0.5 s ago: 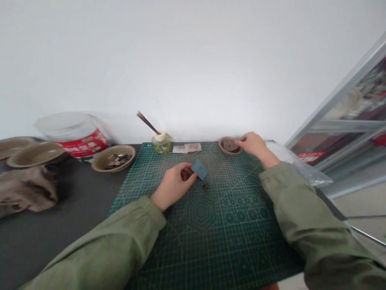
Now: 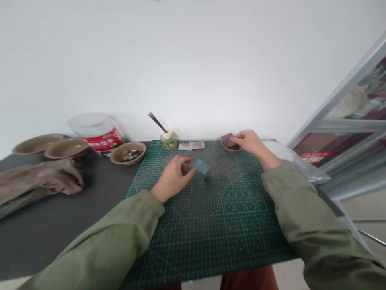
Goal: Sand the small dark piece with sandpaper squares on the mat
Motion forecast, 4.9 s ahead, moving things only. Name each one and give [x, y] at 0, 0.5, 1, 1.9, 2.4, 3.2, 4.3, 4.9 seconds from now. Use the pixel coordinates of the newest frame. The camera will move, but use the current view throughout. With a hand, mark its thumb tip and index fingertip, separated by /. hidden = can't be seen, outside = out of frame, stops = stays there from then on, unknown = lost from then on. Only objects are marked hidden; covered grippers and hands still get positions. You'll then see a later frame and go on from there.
blue sandpaper square with grey back: [201, 167] hidden hidden [204, 171] [202, 166] [203, 168] [207, 164] [212, 164]
brown sandpaper square: [227, 140] [211, 163] [215, 166] [208, 160] [231, 139] [232, 142] stops
left hand: [200, 170]/[195, 161] [211, 166]/[214, 162] [213, 172]/[215, 167] [205, 164]/[202, 167] [201, 168]/[200, 159] [199, 172]/[201, 161] [204, 165]/[199, 162] [210, 173]/[211, 169]
right hand: [230, 140]/[233, 141] [216, 160]/[222, 164] [219, 163]/[225, 167] [212, 160]/[218, 164] [236, 140]/[236, 146] [213, 168]/[210, 165] [212, 162]/[213, 164] [212, 159]/[213, 164]

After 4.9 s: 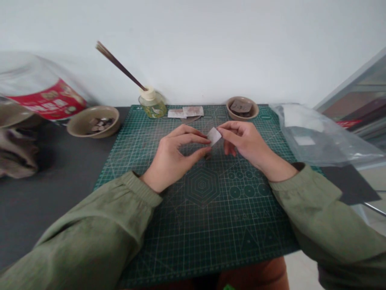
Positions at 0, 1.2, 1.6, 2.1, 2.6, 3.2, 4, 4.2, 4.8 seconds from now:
blue sandpaper square with grey back: [213, 136] [214, 157] [214, 157] [216, 159] [215, 157] [216, 160] [219, 160] [220, 153] [217, 148]
left hand: [210, 149]/[211, 144] [205, 160]/[205, 157] [205, 162]/[206, 159] stops
right hand: [214, 128]/[214, 136] [202, 158]/[216, 156] [206, 156]/[216, 158] [206, 158]/[216, 159] [204, 159]/[215, 158] [207, 158]/[216, 159] [210, 159]/[220, 160] [210, 149]/[222, 152] [207, 145]/[219, 147]

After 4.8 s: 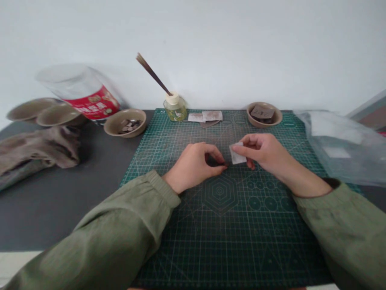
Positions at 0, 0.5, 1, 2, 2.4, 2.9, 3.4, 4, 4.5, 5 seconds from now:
blue sandpaper square with grey back: [238, 153] [235, 146] [232, 142] [206, 159] [205, 159] [209, 150] [203, 149] stops
small dark piece: [226, 165] hidden hidden [227, 161] stops
left hand: [225, 167]/[223, 164] [228, 161]/[225, 146] [230, 158]/[232, 140] [210, 163]/[220, 150] [207, 161]/[217, 151] [208, 148]/[215, 142] [208, 150]/[213, 151] [213, 147]/[217, 148] [214, 147]/[219, 141] [209, 151]/[216, 143]
right hand: [227, 149]/[238, 152] [231, 142]/[234, 145] [229, 147]/[232, 142] [232, 152]/[230, 150] [230, 162]/[227, 159] [230, 157]/[228, 154] [264, 120]/[258, 119] [268, 106]/[274, 101] [271, 101]/[275, 97] [231, 156]/[231, 148]

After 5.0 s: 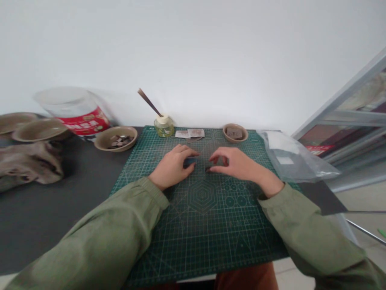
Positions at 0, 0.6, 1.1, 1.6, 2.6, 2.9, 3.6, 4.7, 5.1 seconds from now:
blue sandpaper square with grey back: [191, 161] [199, 161] [201, 160] [205, 159] [210, 156] stops
left hand: [194, 163]/[199, 157] [200, 160]/[203, 153] [205, 160]/[202, 155] [203, 151]/[202, 154] [212, 167]/[210, 166] [210, 163]/[207, 167] [204, 158]/[202, 161] [205, 159]/[203, 165] [204, 158]/[202, 165]
right hand: [211, 166]/[211, 160] [208, 167]/[209, 162] [206, 166]/[209, 167] [211, 159]/[213, 163] [218, 152]/[220, 154] [219, 155]/[221, 159] [221, 161]/[223, 167] stops

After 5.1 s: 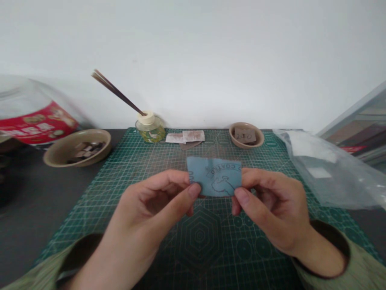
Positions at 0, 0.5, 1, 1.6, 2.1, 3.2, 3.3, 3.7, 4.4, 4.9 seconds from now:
blue sandpaper square with grey back: [214, 176] [214, 176] [213, 177] [214, 175] [214, 175] [215, 176] [215, 176] [216, 184] [215, 184] [215, 180]
left hand: [201, 186]/[198, 197] [200, 191]/[196, 199] [200, 193]/[197, 198] [202, 187]/[198, 196] [202, 188]/[198, 196] [204, 191]/[201, 203] [204, 191]/[202, 203] [207, 198]/[204, 221] [206, 197]/[208, 213] [213, 202]/[214, 202]
right hand: [230, 193]/[237, 208] [231, 188]/[236, 201] [230, 187]/[233, 200] [229, 190]/[236, 205] [230, 189]/[235, 203] [231, 189]/[236, 204] [230, 191]/[237, 204] [231, 195]/[238, 209] [232, 196]/[240, 210] [232, 193]/[238, 207]

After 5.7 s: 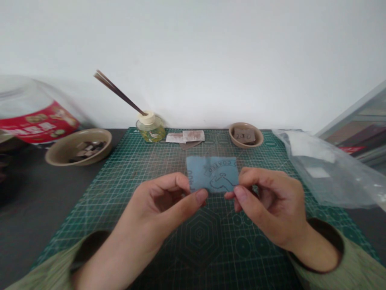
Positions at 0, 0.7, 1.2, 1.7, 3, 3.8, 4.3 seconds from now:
blue sandpaper square with grey back: [212, 174] [212, 174] [211, 175] [212, 176] [204, 169] [211, 175] [214, 177]
left hand: [211, 194]/[204, 205] [210, 192]/[203, 209] [209, 193]/[202, 205] [210, 192]/[205, 204] [206, 187]/[196, 204] [210, 193]/[206, 206] [209, 192]/[206, 207]
right hand: [229, 190]/[233, 204] [230, 189]/[233, 203] [230, 188]/[235, 201] [232, 191]/[236, 203] [221, 192]/[223, 190] [227, 188]/[232, 199] [227, 193]/[235, 205]

